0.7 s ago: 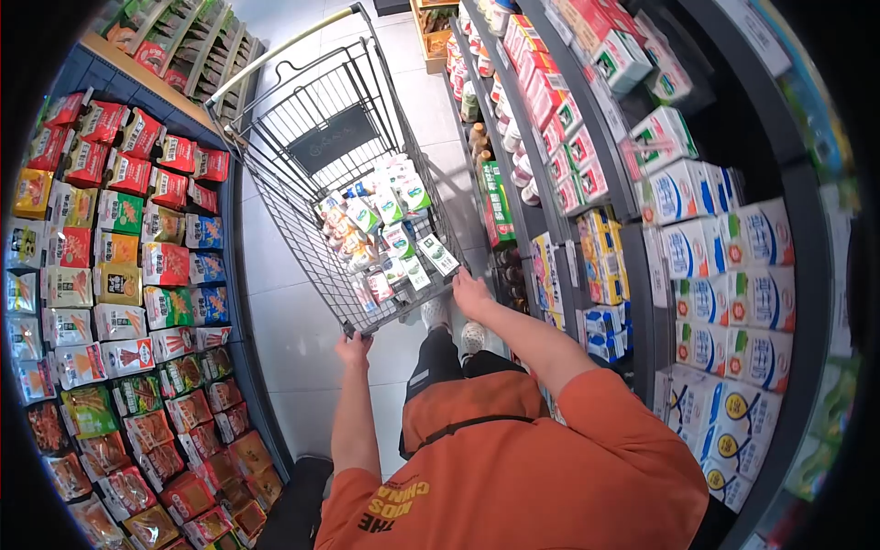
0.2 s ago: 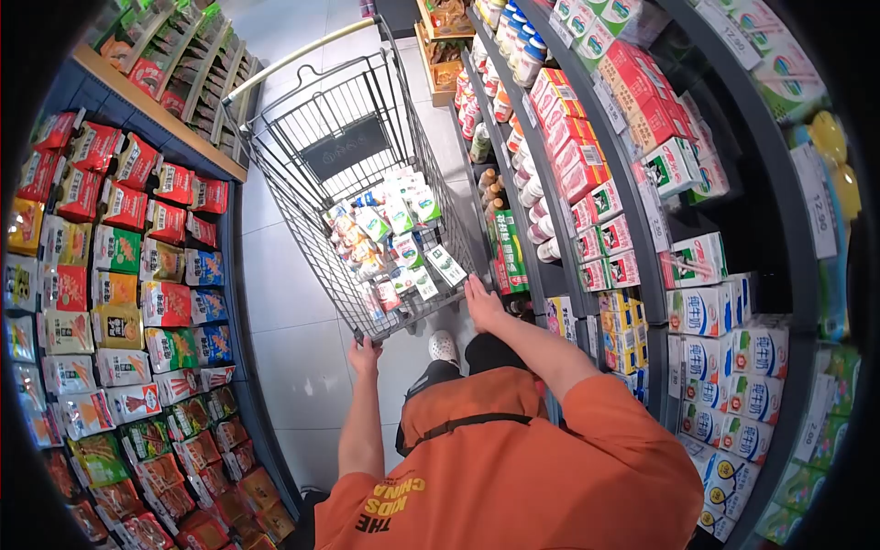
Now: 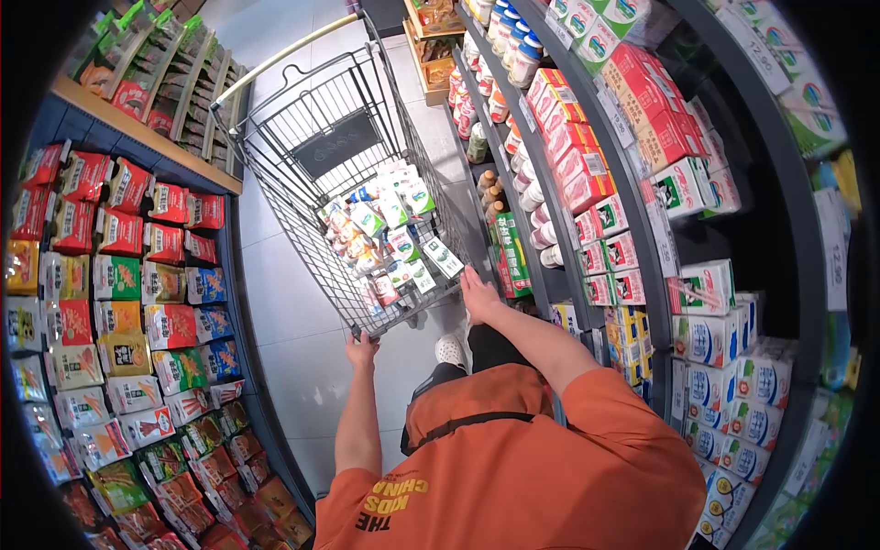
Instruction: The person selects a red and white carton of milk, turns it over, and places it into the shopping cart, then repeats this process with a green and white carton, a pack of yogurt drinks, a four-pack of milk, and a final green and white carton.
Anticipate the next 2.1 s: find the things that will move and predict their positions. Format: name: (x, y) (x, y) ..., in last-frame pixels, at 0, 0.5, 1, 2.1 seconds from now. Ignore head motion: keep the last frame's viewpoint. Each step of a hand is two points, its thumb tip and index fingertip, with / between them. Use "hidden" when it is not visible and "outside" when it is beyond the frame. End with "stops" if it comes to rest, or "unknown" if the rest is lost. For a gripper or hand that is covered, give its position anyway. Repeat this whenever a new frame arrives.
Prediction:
metal shopping cart: (357, 192) (350, 151) (344, 122) (351, 111)
left hand: (365, 330)/(362, 328) (346, 286)/(341, 284) (337, 247)/(330, 246) (333, 224)/(323, 225)
right hand: (474, 317)/(466, 274) (458, 270)/(449, 224) (437, 229)/(435, 189) (426, 189)/(438, 171)

